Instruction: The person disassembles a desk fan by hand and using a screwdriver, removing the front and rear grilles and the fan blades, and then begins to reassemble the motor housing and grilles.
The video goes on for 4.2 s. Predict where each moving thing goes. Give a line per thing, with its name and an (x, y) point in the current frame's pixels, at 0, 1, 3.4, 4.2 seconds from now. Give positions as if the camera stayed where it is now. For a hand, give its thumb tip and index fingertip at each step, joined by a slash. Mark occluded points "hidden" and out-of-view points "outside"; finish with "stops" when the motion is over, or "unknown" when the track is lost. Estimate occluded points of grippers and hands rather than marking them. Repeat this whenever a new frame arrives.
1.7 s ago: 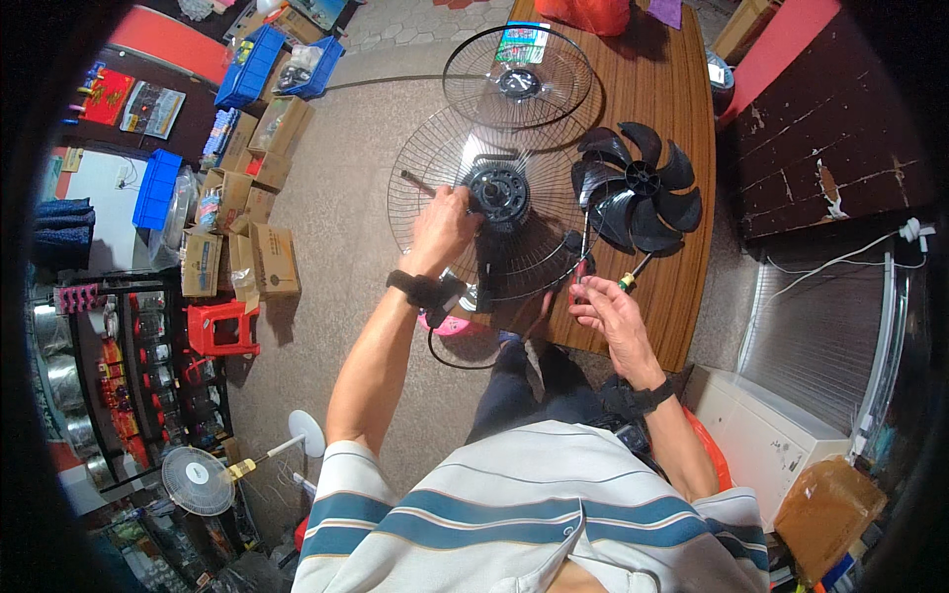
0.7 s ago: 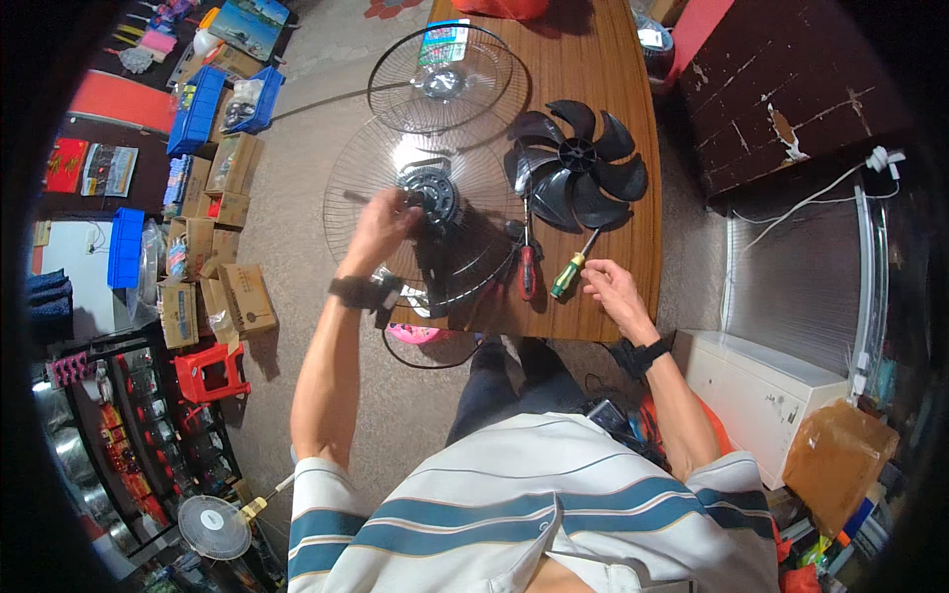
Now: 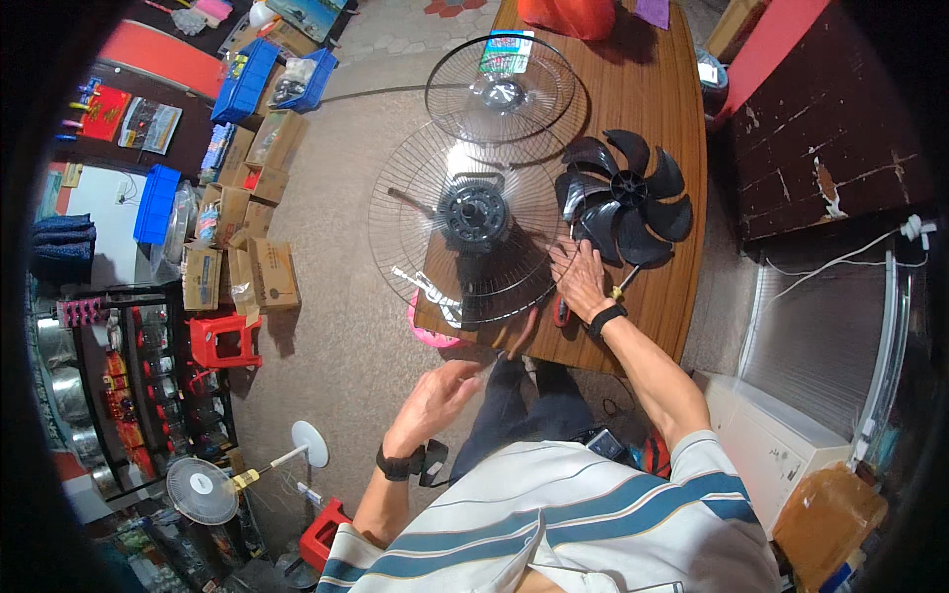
red-handled screwdriver: (562, 301) (585, 292) (553, 248) (553, 248)
left hand: (469, 381)/(468, 367) (560, 298)/(557, 280) (452, 225)/(440, 196) (459, 226)/(447, 200)
right hand: (542, 262)/(543, 245) (578, 296)/(584, 280) (545, 279)/(571, 254) (530, 282)/(553, 257)

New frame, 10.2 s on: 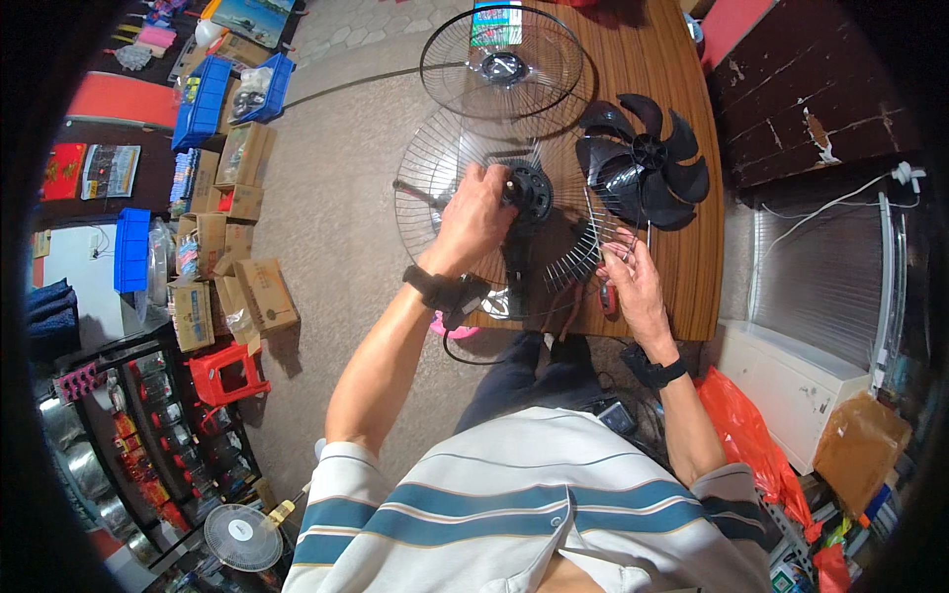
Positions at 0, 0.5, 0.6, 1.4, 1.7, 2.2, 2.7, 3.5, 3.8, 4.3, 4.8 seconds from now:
black fan motor housing: (523, 197) (544, 188) stops
left hand: (502, 209)/(494, 174) (393, 377)/(383, 358) (402, 427)/(396, 416) (349, 519)/(352, 514) (326, 534)/(331, 530) (306, 556)/(309, 553) (283, 544)/(285, 541) (253, 540)/(252, 536) (252, 536)/(254, 533) (261, 534)/(260, 530) (267, 534)/(267, 529)
right hand: (604, 256)/(606, 236) (607, 343)/(610, 362) (548, 383)/(568, 398) (332, 471)/(344, 464) (276, 475)/(285, 467) (240, 485)/(244, 481) (258, 503)/(262, 499) (272, 528)/(275, 524) (276, 530)/(280, 526) (263, 525)/(271, 521) (238, 513)/(247, 503)

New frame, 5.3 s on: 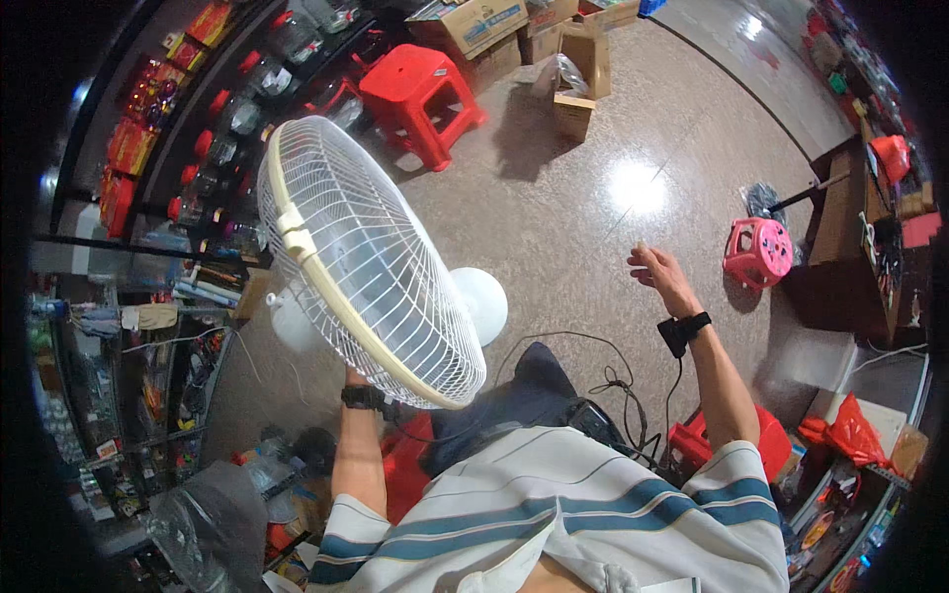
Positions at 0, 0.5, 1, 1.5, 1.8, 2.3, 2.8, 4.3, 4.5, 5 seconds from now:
white pedestal fan: (363, 274) (400, 261) (421, 262) (467, 271) (497, 276) (457, 259) (879, 219) (879, 219) (879, 219) hidden
left hand: (367, 339)/(366, 329) (388, 322)/(385, 311) (400, 320)/(397, 307) (422, 319)/(423, 310) (440, 320)/(439, 304) (425, 313)/(426, 293) (428, 349)/(426, 341) (839, 258)/(831, 261) (832, 248)/(826, 252) (830, 235)/(822, 239)
right hand: (635, 249)/(625, 255) (656, 278)/(646, 285) (632, 313)/(622, 317) (606, 339)/(597, 342) (604, 355)/(595, 357) (606, 397)/(596, 400) (634, 418)/(626, 415) (863, 321)/(855, 321) (864, 322)/(857, 323) (859, 335)/(852, 336)

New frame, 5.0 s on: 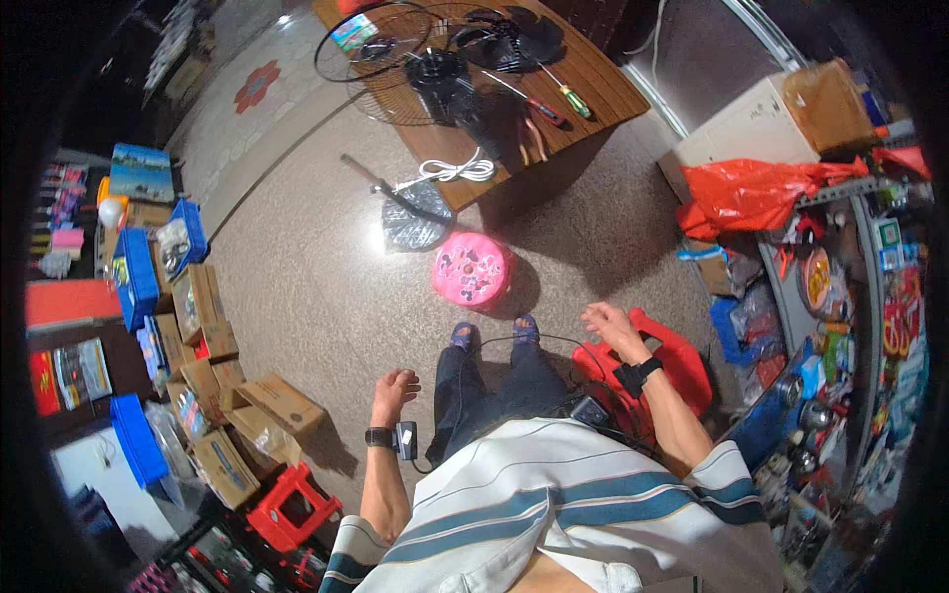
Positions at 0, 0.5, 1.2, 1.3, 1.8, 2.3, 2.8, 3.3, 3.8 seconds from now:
left hand: (402, 371)/(408, 374) (316, 364)/(324, 368) (306, 343)/(315, 345) (306, 336)/(316, 339) (339, 152)/(345, 170) (356, 104)/(363, 119) (433, 103)/(439, 115) (547, 52)/(554, 73) (496, 20)/(515, 33)
right hand: (579, 313)/(576, 314) (503, 330)/(507, 330) (424, 305)/(435, 303) (428, 300)/(436, 301) (472, 178)/(473, 180) (523, 94)/(511, 114) (507, 13)/(490, 22) (502, 11)/(505, 18) (545, 42)/(534, 59)

